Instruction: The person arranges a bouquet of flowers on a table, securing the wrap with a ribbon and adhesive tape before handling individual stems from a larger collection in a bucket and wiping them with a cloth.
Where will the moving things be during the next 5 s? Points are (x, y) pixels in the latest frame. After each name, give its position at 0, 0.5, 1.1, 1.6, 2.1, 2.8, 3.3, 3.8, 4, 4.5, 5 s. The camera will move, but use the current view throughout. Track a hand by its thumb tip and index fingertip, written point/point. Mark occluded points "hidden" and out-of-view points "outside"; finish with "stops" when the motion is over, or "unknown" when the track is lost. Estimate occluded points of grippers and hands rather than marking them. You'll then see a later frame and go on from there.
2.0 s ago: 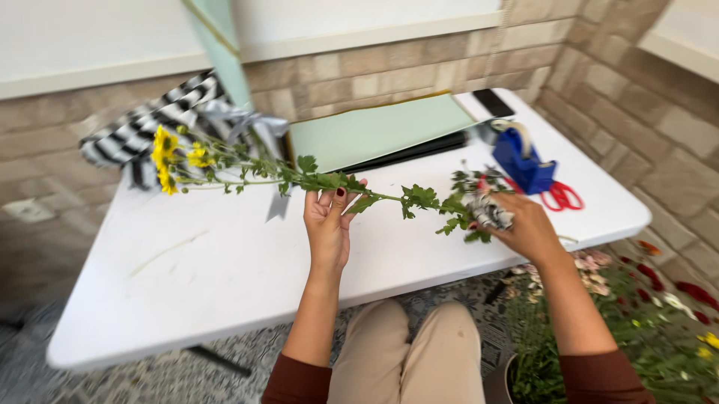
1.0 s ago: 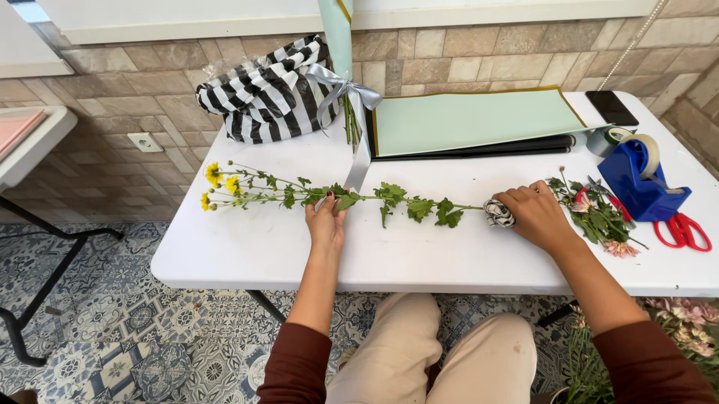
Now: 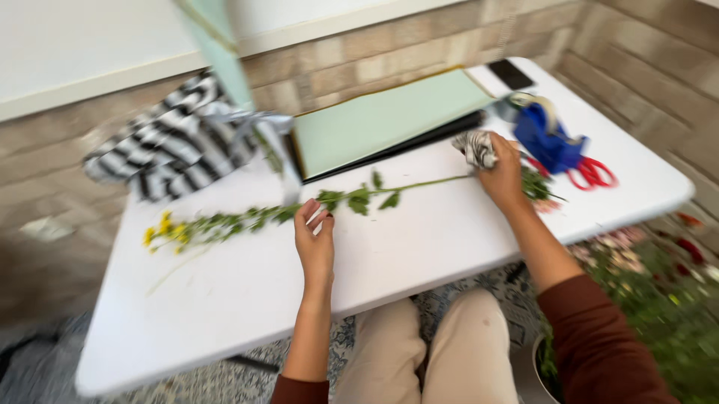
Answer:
white chrysanthemum stem: hidden hidden (708, 358) (708, 358) (708, 358) (708, 358) (705, 353) (705, 362) (717, 371) outside outside
black and white checked cloth: (476, 149) (652, 275) (710, 401) outside outside outside (680, 358) (679, 362) (712, 371) outside outside
left hand: (330, 219)/(308, 206) (581, 251)/(600, 241) (662, 342)/(675, 337) (667, 336)/(652, 297) (650, 340)/(647, 327) (640, 324)/(640, 315) (648, 323)/(655, 323) (655, 340)/(666, 337) (675, 356)/(686, 343) (705, 348)/outside outside
right hand: (473, 163)/(469, 144) (660, 256)/(690, 272) outside outside outside (690, 403)/(716, 401) (695, 339)/(717, 348) (691, 344)/(707, 351) (715, 352)/outside outside outside

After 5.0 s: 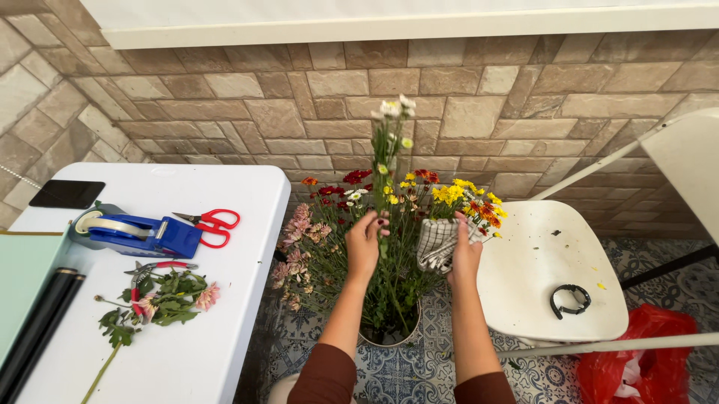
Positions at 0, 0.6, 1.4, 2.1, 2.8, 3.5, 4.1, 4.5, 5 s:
white chrysanthemum stem: (382, 224) (384, 195) (382, 181) (380, 184) (385, 180) (373, 178) (368, 186) (381, 184) (371, 198)
black and white checked cloth: (438, 244) (382, 267) (392, 274) (409, 292) (400, 309) (402, 345) (389, 343) (399, 339) (401, 335)
left hand: (377, 224)/(382, 214) (381, 194)/(390, 186) (382, 171)/(394, 168) (376, 167)/(389, 164) (384, 170)/(398, 165) (368, 167)/(381, 162) (365, 164)/(375, 159) (388, 191)/(396, 177) (372, 182)/(382, 180)
right hand: (458, 220)/(449, 214) (407, 231)/(388, 225) (413, 249)/(402, 244) (423, 269)/(402, 266) (418, 280)/(394, 286) (418, 305)/(389, 330) (409, 303)/(379, 333) (420, 301)/(412, 331) (442, 303)/(401, 306)

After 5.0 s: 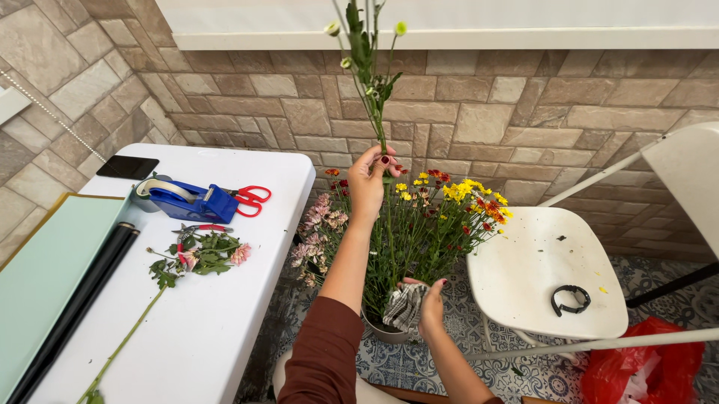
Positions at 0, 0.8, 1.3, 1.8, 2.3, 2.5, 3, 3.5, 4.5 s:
white chrysanthemum stem: (385, 168) (386, 170) (380, 172) (108, 273) outside outside outside outside (153, 361)
black and white checked cloth: (404, 306) (400, 316) (405, 332) (358, 295) (163, 359) (164, 359) (177, 332) (143, 349) (443, 286)
left hand: (387, 154)/(395, 153) (382, 159)/(391, 156) (374, 165)/(381, 161) (24, 370)/outside outside outside outside outside (370, 276)/(378, 274)
right hand: (443, 280)/(406, 282) (426, 280)/(395, 309) (427, 290)/(401, 322) (344, 261)/(338, 249) (155, 390)/(126, 378) (125, 392)/(107, 387) (142, 358)/(129, 351) (146, 363)/(131, 364) (445, 239)/(445, 240)

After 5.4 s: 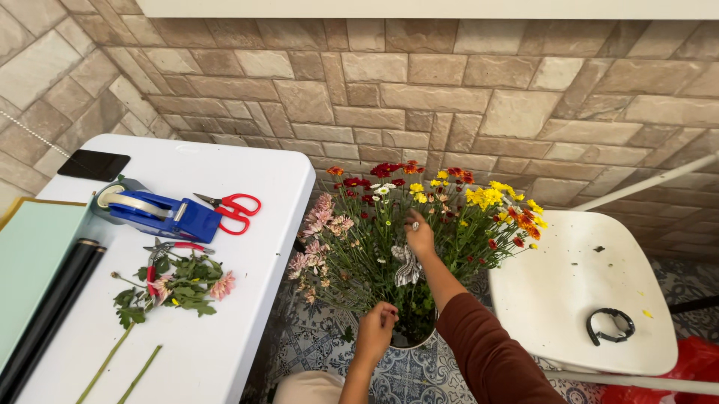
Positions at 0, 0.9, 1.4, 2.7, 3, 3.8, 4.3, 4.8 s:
peach chrysanthemum stem: hidden hidden hidden hidden (441, 282) (431, 261) (458, 243) (460, 250)
black and white checked cloth: (407, 261) (407, 260) (422, 280) (421, 312) (430, 305) (427, 297) (465, 279) (478, 276)
left hand: (391, 313)/(397, 312) (390, 316)/(397, 315) (397, 305)/(404, 305) (415, 289)/(417, 259) (416, 286)/(404, 271) (407, 262)/(398, 254) (426, 262)/(426, 246) (441, 271)/(447, 259)
right hand: (407, 225)/(407, 211) (404, 222)/(417, 217) (416, 245)/(413, 235) (418, 287)/(410, 279) (427, 290)/(420, 282) (428, 264)/(434, 262) (457, 245)/(457, 241) (471, 226)/(470, 222)

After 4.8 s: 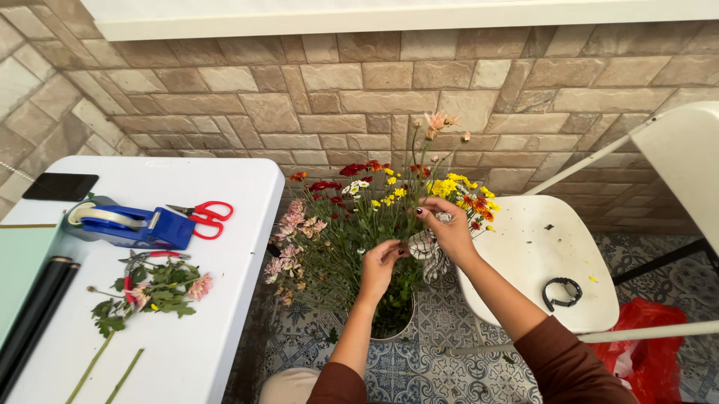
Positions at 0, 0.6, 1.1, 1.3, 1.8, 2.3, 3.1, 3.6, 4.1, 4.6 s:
peach chrysanthemum stem: (413, 230) (393, 232) (398, 222) (402, 223) (390, 200) (376, 197) (373, 188) (369, 189) (359, 174) (268, 198)
black and white checked cloth: (428, 249) (434, 239) (394, 289) (394, 318) (381, 291) (378, 302) (384, 324) (379, 336) (387, 339) (379, 332)
left hand: (400, 252)/(405, 241) (392, 249)/(398, 241) (403, 245)/(403, 237) (409, 245)/(409, 235) (391, 224)/(401, 219) (378, 225)/(385, 216) (374, 220)/(383, 213) (369, 216)/(377, 207) (359, 207)/(366, 199) (237, 254)/(247, 236)
right hand: (418, 206)/(418, 203) (475, 223)/(451, 222) (421, 232)/(390, 242) (421, 232)/(393, 246) (402, 247)/(395, 270) (404, 267)/(403, 262) (406, 285)/(408, 283) (415, 298)/(413, 300) (413, 300)/(411, 302) (396, 274)/(385, 291)

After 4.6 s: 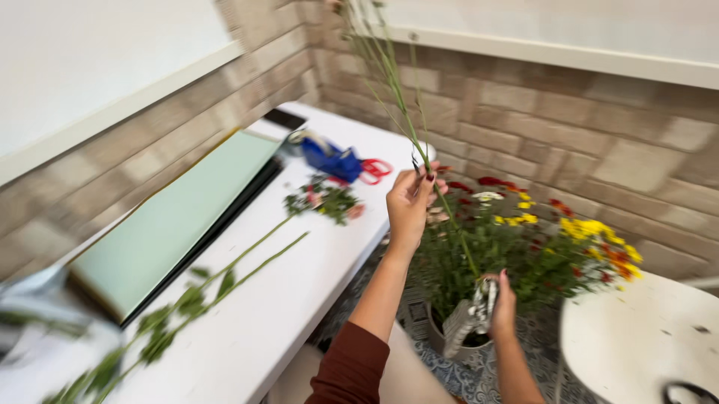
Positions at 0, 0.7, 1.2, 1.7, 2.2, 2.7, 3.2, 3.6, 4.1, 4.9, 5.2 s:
peach chrysanthemum stem: (428, 168) (99, 312) (124, 355) (169, 331) (169, 331) (169, 331) (169, 331) (169, 331) (169, 331) (169, 331) hidden
black and white checked cloth: (472, 315) (314, 248) (285, 237) (292, 240) (317, 169) (431, 223) (390, 192) (414, 154) (390, 165) (403, 164) (403, 164)
left hand: (430, 175)/(436, 169) (36, 358)/(34, 362) outside outside (177, 340)/(135, 352) (420, 234)/(414, 211) (374, 199)/(368, 170) (292, 213)/(287, 194) (355, 218)/(359, 203) (463, 242)/(474, 236) (494, 280)/(505, 274)
right hand: (509, 274)/(492, 284) (278, 243)/(274, 241) (258, 240)/(232, 252) (265, 230)/(236, 243) (319, 114)/(311, 112) (450, 197)/(448, 193) (392, 183)/(409, 151) (423, 143)/(450, 141) (396, 168)/(416, 171) (499, 263)/(503, 254) (537, 295)/(540, 291)

